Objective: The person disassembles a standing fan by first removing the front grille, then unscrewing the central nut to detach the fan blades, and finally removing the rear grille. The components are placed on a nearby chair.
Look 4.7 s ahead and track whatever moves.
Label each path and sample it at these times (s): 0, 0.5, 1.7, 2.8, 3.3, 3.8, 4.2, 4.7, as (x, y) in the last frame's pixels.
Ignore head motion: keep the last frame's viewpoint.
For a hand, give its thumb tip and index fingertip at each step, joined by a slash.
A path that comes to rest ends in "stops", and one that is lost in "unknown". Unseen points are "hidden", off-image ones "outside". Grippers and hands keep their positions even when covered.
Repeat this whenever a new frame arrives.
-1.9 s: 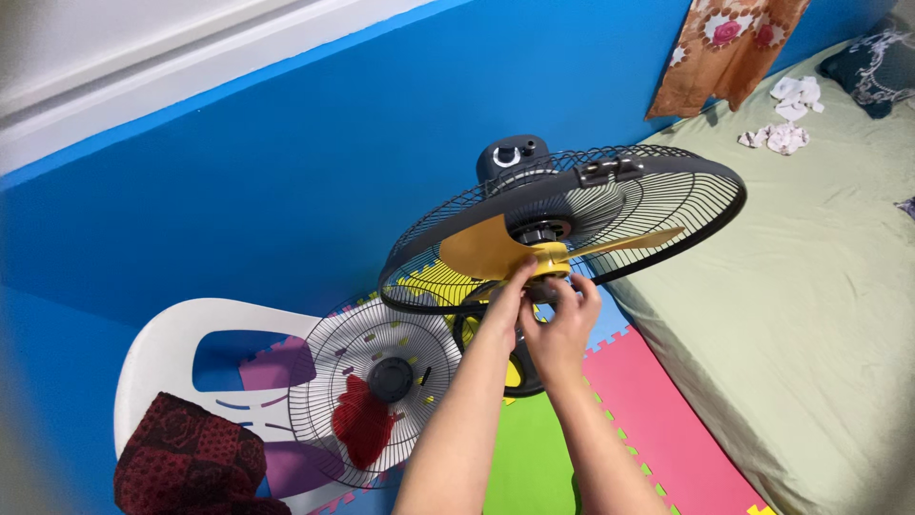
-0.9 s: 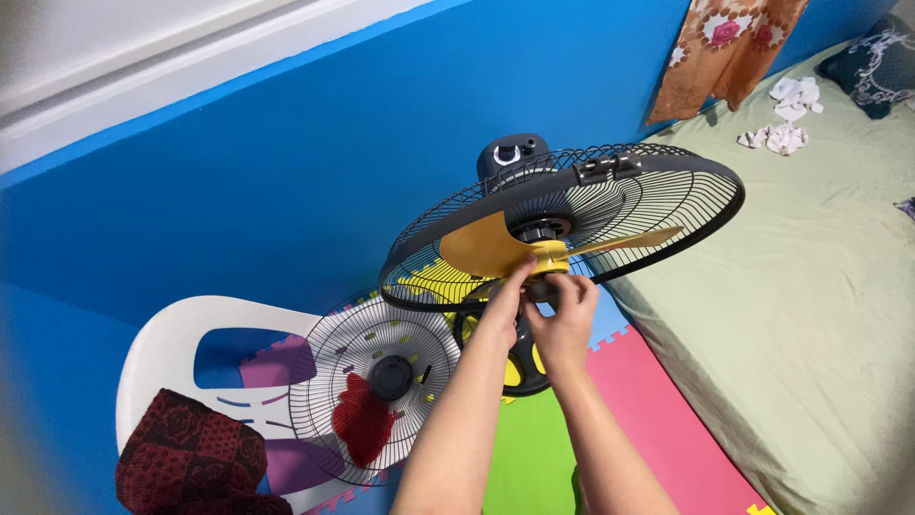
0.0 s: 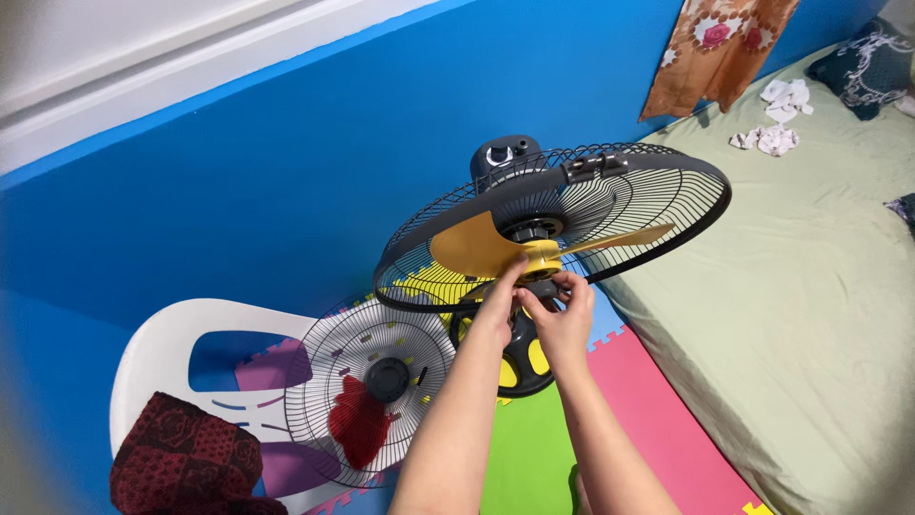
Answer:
dark gray blade cap nut: (540, 292) (541, 323) hidden (409, 376) stops
yellow three-blade fan propeller: (538, 257) (534, 258) (566, 233) (540, 263) (542, 260) (536, 276) (531, 295) (527, 292)
standing fan with black rear grille: (538, 212) (538, 212) (538, 212) (538, 212) (538, 212) (536, 224) stops
left hand: (522, 259)/(531, 265) (518, 260)/(526, 268) (459, 329)/(468, 328) (519, 287)/(510, 274) (517, 293)/(508, 273) (493, 291)/(503, 296) (500, 265)/(513, 265) (506, 258)/(510, 246)
right hand: (521, 291)/(556, 277) (562, 313)/(542, 317) (479, 423)/(485, 407) (516, 286)/(543, 249) (516, 278)/(543, 248) (516, 292)/(547, 264) (517, 305)/(545, 280) (511, 294)/(544, 275)

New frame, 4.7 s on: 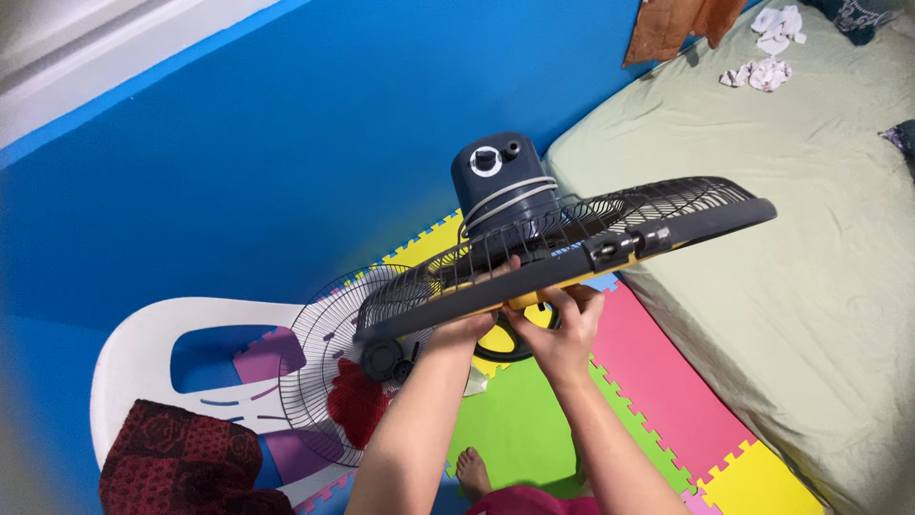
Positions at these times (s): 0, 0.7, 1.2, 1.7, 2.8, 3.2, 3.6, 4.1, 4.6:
yellow three-blade fan propeller: (526, 298) (526, 290) (535, 290) (531, 292) (583, 349) (561, 352) (490, 367) (405, 379) (415, 372)
standing fan with black rear grille: (540, 249) (532, 242) (535, 240) (534, 227) (524, 190) (535, 188) stops
left hand: (502, 261)/(506, 246) (471, 254)/(491, 244) (499, 271)/(502, 256) (510, 253)/(512, 256) (507, 218)/(518, 239) (434, 341)/(443, 331) (388, 435)/(395, 421) (356, 469)/(331, 452) outside/(404, 508)
right hand: (511, 307)/(546, 288) (508, 308)/(539, 281) (515, 315)/(541, 292) (517, 318)/(548, 292) (578, 359)/(616, 349) (592, 363)/(595, 345) (475, 400)/(508, 374) (383, 411)/(409, 369) (398, 384)/(410, 374)

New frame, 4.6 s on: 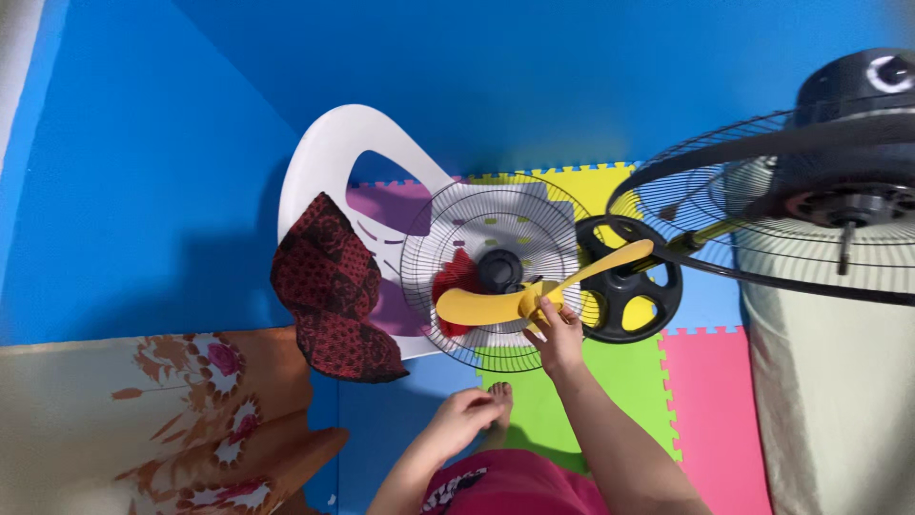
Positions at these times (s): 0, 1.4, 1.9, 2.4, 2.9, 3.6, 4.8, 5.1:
yellow three-blade fan propeller: (538, 300) (496, 280) stops
black ribbed grille lock nut: (859, 209) (859, 209) (859, 209) (859, 209) (874, 247) (896, 243) (872, 246) (891, 245)
left hand: (499, 408)/(500, 405) (490, 401)/(488, 394) (687, 346)/(680, 335) (778, 240)/(758, 254) (823, 227)/(804, 249) (852, 229)/(819, 242) (815, 267)/(808, 261) (780, 239)/(810, 251)
right hand: (543, 300)/(548, 299) (543, 320)/(543, 321) (800, 334)/(786, 328) (862, 318)/(837, 312) (852, 305)/(825, 298) (869, 270)/(842, 258) (848, 244)/(901, 248) (887, 247)/(905, 252)

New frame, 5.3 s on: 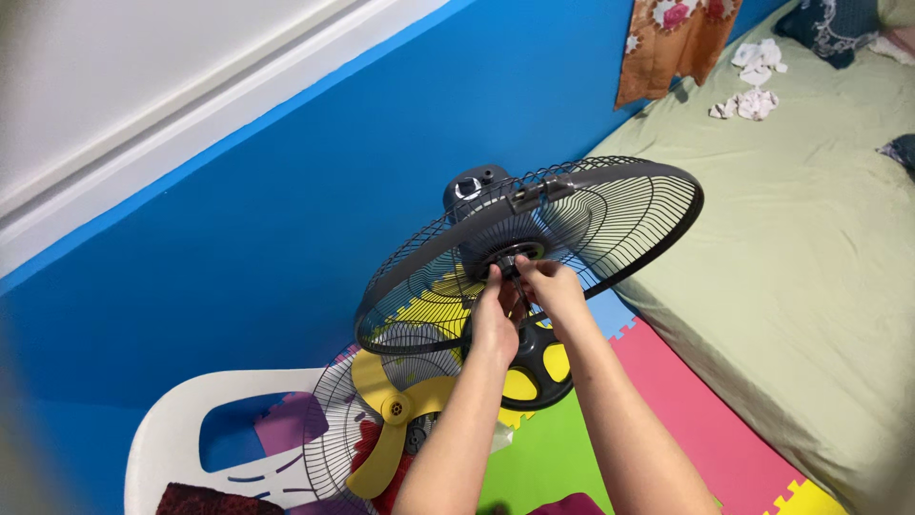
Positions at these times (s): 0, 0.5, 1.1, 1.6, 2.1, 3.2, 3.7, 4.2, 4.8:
left hand: (493, 272)/(507, 275) (503, 286)/(525, 272) (486, 275)/(514, 274) (487, 266)/(511, 279) (484, 281)/(507, 288) (484, 268)/(510, 285) (494, 261)/(502, 272) (478, 274)/(500, 283) (488, 279)/(520, 272)
right hand: (520, 258)/(519, 271) (492, 283)/(525, 269) (506, 267)/(527, 267) (507, 266)/(529, 267) (510, 268)/(527, 258) (506, 267)/(521, 275) (508, 262)/(514, 274) (496, 275)/(527, 266) (490, 284)/(519, 272)

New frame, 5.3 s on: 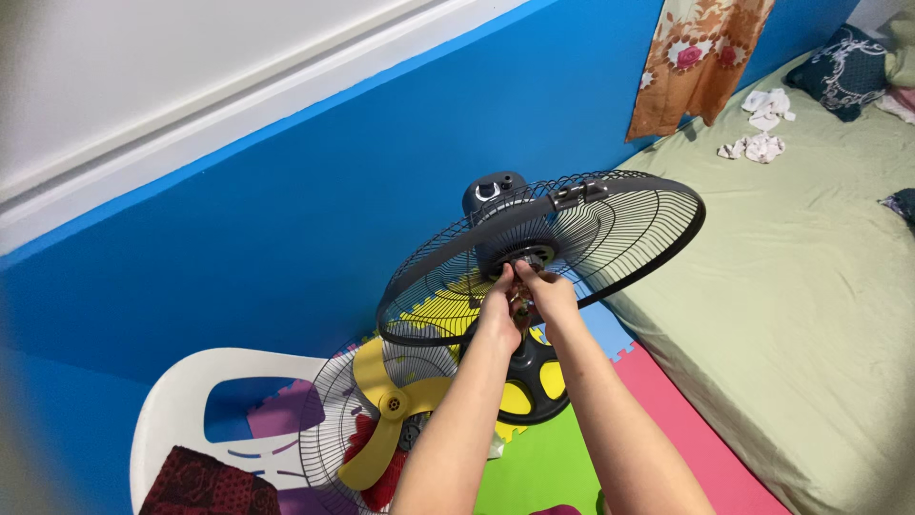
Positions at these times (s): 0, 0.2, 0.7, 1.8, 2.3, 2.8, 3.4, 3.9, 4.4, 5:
left hand: (507, 263)/(518, 281) (513, 279)/(532, 282) (505, 264)/(514, 286) (504, 287)/(534, 286) (499, 271)/(526, 281) (504, 270)/(531, 288) (504, 269)/(527, 278) (502, 285)/(517, 289) (517, 267)/(530, 292) (508, 268)/(520, 288)
right hand: (519, 264)/(520, 283) (504, 280)/(544, 267) (526, 261)/(525, 279) (503, 279)/(541, 270) (507, 270)/(548, 262) (540, 266)/(548, 265) (517, 278)/(539, 272) (542, 269)/(534, 280) (554, 264)/(551, 264) (533, 266)/(536, 271)

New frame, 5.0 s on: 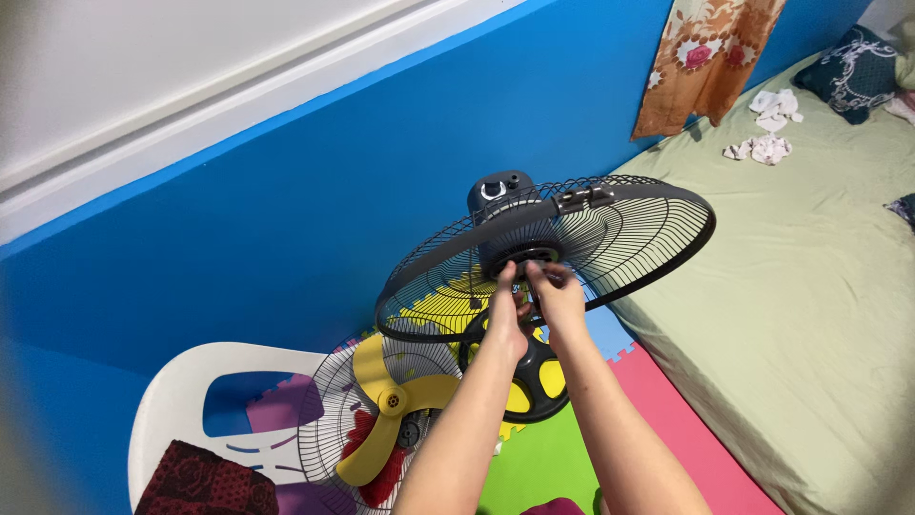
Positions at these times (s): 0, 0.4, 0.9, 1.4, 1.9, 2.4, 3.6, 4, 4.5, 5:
right hand: (534, 264)/(537, 270) (570, 266)/(561, 267) (561, 261)/(542, 265) (567, 262)/(550, 266) (561, 262)/(540, 265) (574, 261)/(553, 255) (565, 264)/(554, 249) (567, 267)/(554, 255) (570, 267)/(565, 249) (564, 269)/(550, 256)

